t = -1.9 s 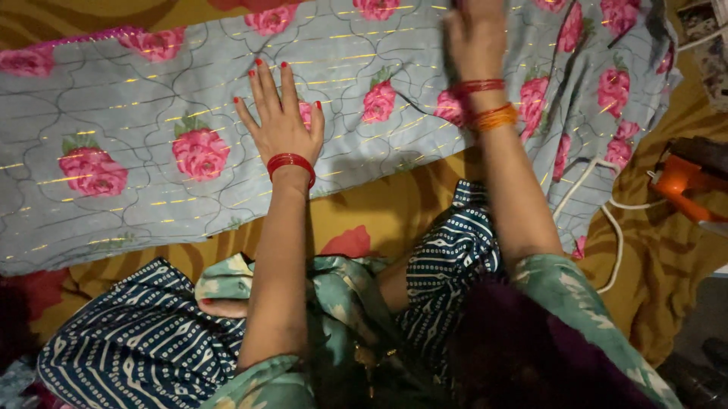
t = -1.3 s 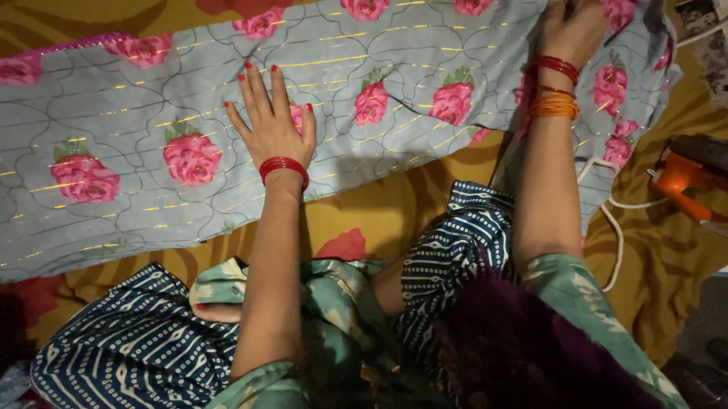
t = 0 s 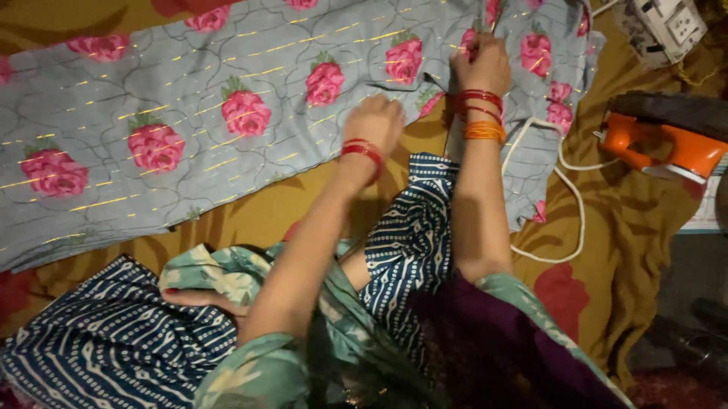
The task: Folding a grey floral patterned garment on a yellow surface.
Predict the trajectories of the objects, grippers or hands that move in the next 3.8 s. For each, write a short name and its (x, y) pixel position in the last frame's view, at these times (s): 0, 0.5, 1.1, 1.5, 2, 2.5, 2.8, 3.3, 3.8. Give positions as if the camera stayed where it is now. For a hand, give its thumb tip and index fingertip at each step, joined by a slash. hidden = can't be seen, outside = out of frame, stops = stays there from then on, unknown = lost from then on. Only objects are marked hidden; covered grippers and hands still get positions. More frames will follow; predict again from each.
grey garment with pink roses: (307, 91) (320, 90) (321, 91) (320, 96) (307, 99) (298, 95) (297, 101) stops
left hand: (397, 116)/(391, 110) (428, 131)/(440, 106) (353, 99)/(350, 95) (338, 139)/(336, 124) (269, 129)/(241, 94) (271, 113)/(250, 77) (226, 90)/(190, 50) (227, 127)/(183, 93) (267, 184)/(233, 154)
right hand: (457, 56)/(472, 47) (496, 29)/(506, 24) (393, 47)/(390, 30) (349, 69)/(341, 39) (360, 76)/(377, 31) (276, 112)/(267, 66) (289, 56)/(288, 1) (355, 51)/(374, 3) (310, 156)/(313, 114)

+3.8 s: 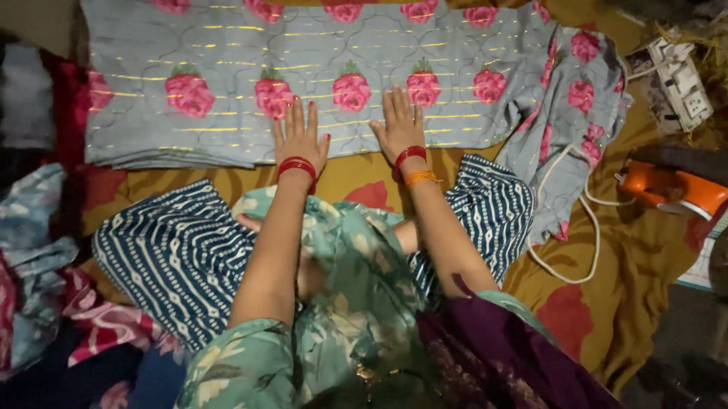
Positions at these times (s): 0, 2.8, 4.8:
grey garment with pink roses: (375, 77) (256, 44) (262, 60)
left hand: (326, 136)/(308, 100) (168, 103)/(134, 77) (100, 122)/(68, 106)

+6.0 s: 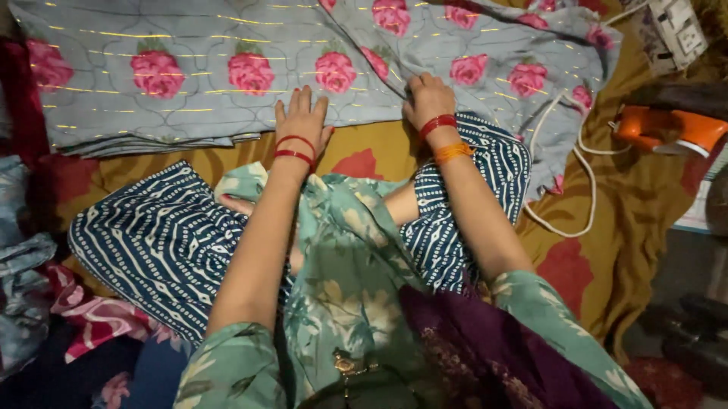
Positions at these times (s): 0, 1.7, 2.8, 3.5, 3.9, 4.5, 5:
grey garment with pink roses: (347, 59) (382, 57) (378, 66) (363, 62) (368, 67) (354, 36) (336, 78)
left hand: (331, 130)/(325, 99) (406, 40)/(393, 54) (387, 79)/(374, 27) (354, 108)/(350, 97) (326, 112)/(331, 105) (305, 84)/(309, 76) (277, 139)/(279, 133)
right hand: (408, 101)/(413, 89) (485, 39)/(495, 28) (506, 27)/(515, 29) (411, 119)/(412, 95) (450, 100)/(447, 93) (515, 57)/(530, 32) (482, 108)/(477, 106)

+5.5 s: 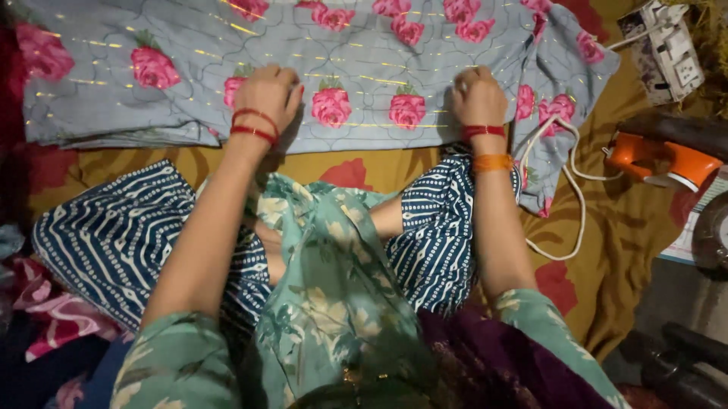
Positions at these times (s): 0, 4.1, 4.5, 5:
grey garment with pink roses: (341, 77) (295, 64) (298, 69) (300, 88)
right hand: (457, 92)/(458, 81) (293, 54)/(296, 9) (241, 108)/(237, 77) (238, 134)/(234, 124)

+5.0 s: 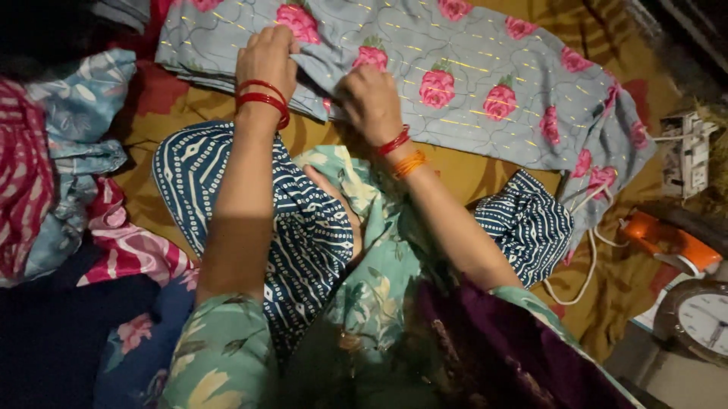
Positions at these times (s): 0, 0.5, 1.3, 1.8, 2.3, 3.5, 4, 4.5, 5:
grey garment with pink roses: (421, 74) (431, 76) (437, 44) (445, 32) (407, 24) (412, 33) (406, 28) (430, 51) (437, 72)
left hand: (290, 62)/(292, 47) (283, 69)/(289, 55) (303, 81)/(291, 61) (280, 55)/(279, 37) (248, 9)/outside (249, 24)/(236, 14) (226, 32)/(180, 27) (333, 26)/outside (326, 40)/outside

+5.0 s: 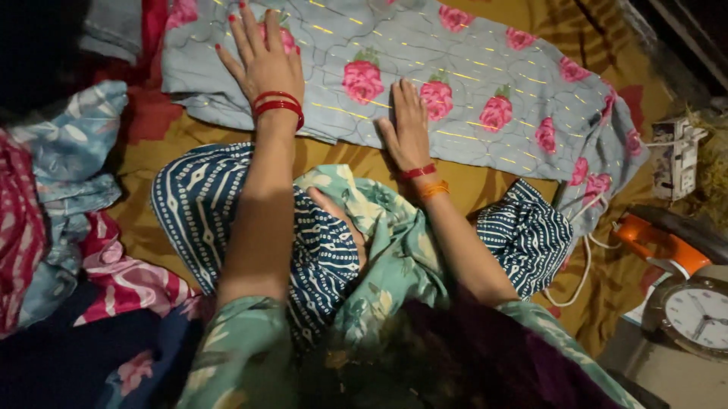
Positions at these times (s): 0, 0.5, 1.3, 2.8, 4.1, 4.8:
grey garment with pink roses: (415, 82) (425, 79) (433, 72) (438, 67) (441, 74) (446, 62)
right hand: (380, 120)/(397, 82) (359, 137)/(364, 91) (462, 97)/(492, 73) (445, 88)/(470, 51) (482, 82)/(511, 57) (461, 113)/(487, 83)

